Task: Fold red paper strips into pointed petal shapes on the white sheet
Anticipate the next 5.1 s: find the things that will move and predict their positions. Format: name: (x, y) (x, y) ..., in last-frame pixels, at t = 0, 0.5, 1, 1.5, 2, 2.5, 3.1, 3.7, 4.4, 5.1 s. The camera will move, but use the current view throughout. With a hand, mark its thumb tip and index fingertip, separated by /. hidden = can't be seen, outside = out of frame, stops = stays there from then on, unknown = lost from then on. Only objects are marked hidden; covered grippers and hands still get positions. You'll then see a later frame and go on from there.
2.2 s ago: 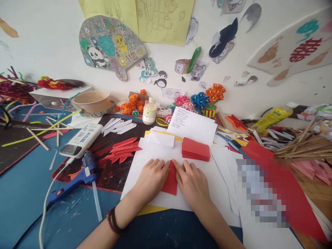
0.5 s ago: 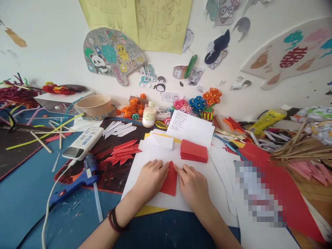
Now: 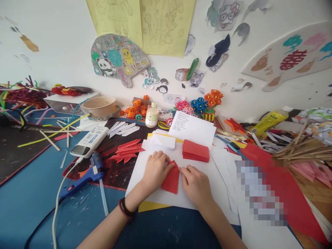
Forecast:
folded red paper piece: (172, 178) (169, 189) (170, 170) (173, 181) stops
left hand: (171, 163)/(169, 163) (177, 170)/(175, 172) (164, 158)/(163, 163) (169, 166)/(168, 167) (168, 167)/(168, 169) (169, 167)/(169, 172) (172, 172)/(171, 175) (171, 172)/(171, 176) (167, 169)/(171, 171) (170, 172)/(170, 175)
right hand: (186, 172)/(180, 172) (178, 173)/(181, 181) (176, 186)/(177, 192) (176, 170)/(184, 185) (179, 170)/(179, 168) (181, 169)/(181, 174) (181, 169)/(178, 170) (181, 171)/(175, 166) stops

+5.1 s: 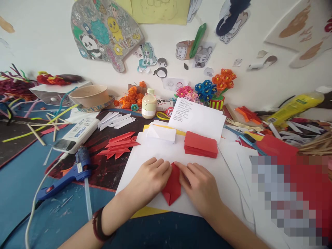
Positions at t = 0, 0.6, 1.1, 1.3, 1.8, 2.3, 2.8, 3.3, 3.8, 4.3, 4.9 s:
left hand: (168, 171)/(168, 174) (167, 172)/(166, 175) (166, 174)/(164, 180) (166, 173)/(161, 182) (167, 173)/(172, 163) (170, 172)/(174, 163) (165, 173)/(171, 165) (168, 172)/(161, 180) (168, 173)/(168, 173) stops
right hand: (184, 170)/(176, 163) (183, 171)/(173, 163) (182, 170)/(174, 163) (183, 171)/(174, 163) (185, 167)/(182, 160) (184, 169)/(184, 168) (185, 168)/(185, 171) (185, 168)/(184, 171) (183, 170)/(176, 164) stops

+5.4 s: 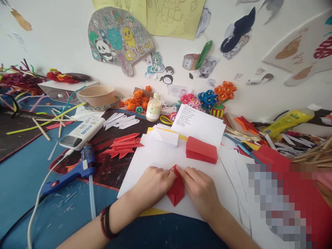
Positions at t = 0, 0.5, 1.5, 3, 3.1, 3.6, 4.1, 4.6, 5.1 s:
left hand: (170, 179)/(169, 182) (170, 177)/(170, 181) (172, 176)/(170, 182) (172, 176)/(170, 180) (172, 176)/(170, 181) (169, 175)/(176, 166) (167, 175)/(176, 164) (168, 177)/(173, 169) (168, 177)/(173, 168)

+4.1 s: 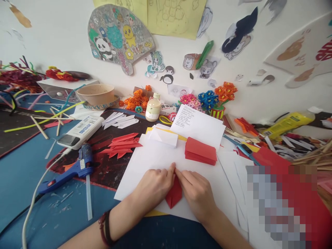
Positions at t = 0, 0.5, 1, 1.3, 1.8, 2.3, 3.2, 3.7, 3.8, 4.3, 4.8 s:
left hand: (166, 177)/(174, 165) (166, 178)/(171, 170) (166, 179)/(171, 169) (167, 178)/(170, 172) (166, 179)/(171, 169) (166, 178)/(171, 170) (166, 178)/(169, 173) (169, 177)/(170, 173) (168, 177)/(169, 174) (168, 178)/(171, 170) (168, 178)/(172, 169)
right hand: (181, 175)/(176, 171) (181, 175)/(176, 170) (181, 175)/(175, 172) (182, 174)/(177, 174) (179, 171)/(179, 180) (179, 171)/(178, 178) (181, 173)/(175, 165) (181, 175)/(176, 170) (181, 175)/(175, 172) (181, 175)/(177, 175) (181, 175)/(176, 176)

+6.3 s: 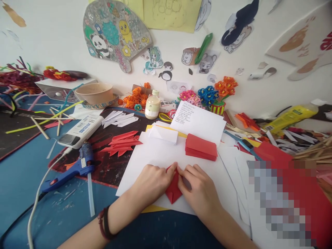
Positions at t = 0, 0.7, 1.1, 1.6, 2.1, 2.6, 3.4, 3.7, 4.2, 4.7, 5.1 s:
folded red paper piece: (174, 185) (175, 186) (176, 190) (177, 174) stops
left hand: (165, 175)/(175, 163) (174, 170)/(169, 166) (180, 170)/(177, 172) (172, 171)/(171, 173) (170, 167)/(171, 167) (167, 166)/(173, 168) (170, 172)/(172, 170) (171, 175)/(171, 174) (171, 176)/(172, 175) (171, 177)/(169, 178) (170, 177)/(168, 180)
right hand: (183, 174)/(177, 173) (186, 177)/(185, 183) (182, 174)/(185, 182) (184, 172)/(192, 180) (185, 170)/(184, 169) (189, 169)/(182, 167) (188, 171)/(183, 172) (190, 172)/(183, 171) (187, 174)/(180, 171) stops

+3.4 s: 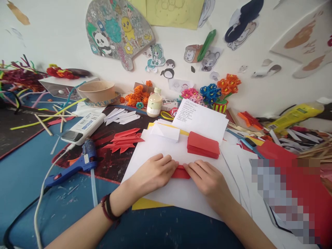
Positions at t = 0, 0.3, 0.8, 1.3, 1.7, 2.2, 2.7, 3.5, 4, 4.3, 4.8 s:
left hand: (172, 169)/(174, 167) (173, 172)/(173, 171) (173, 173)/(174, 172) (173, 173)/(171, 175) (172, 174)/(170, 176) (174, 174)/(172, 175) (175, 171)/(176, 168) (164, 161)/(175, 170) (165, 160)/(173, 170) (159, 159)/(167, 169) (170, 164)/(169, 161)
right hand: (190, 168)/(185, 168) (192, 169)/(185, 168) (190, 171)/(182, 167) (190, 169)/(183, 169) (189, 170)/(183, 170) (189, 170)/(184, 170) (189, 170)/(184, 170) (203, 176)/(186, 167) (206, 177)/(188, 167) (207, 175)/(189, 167) (193, 171)/(189, 168)

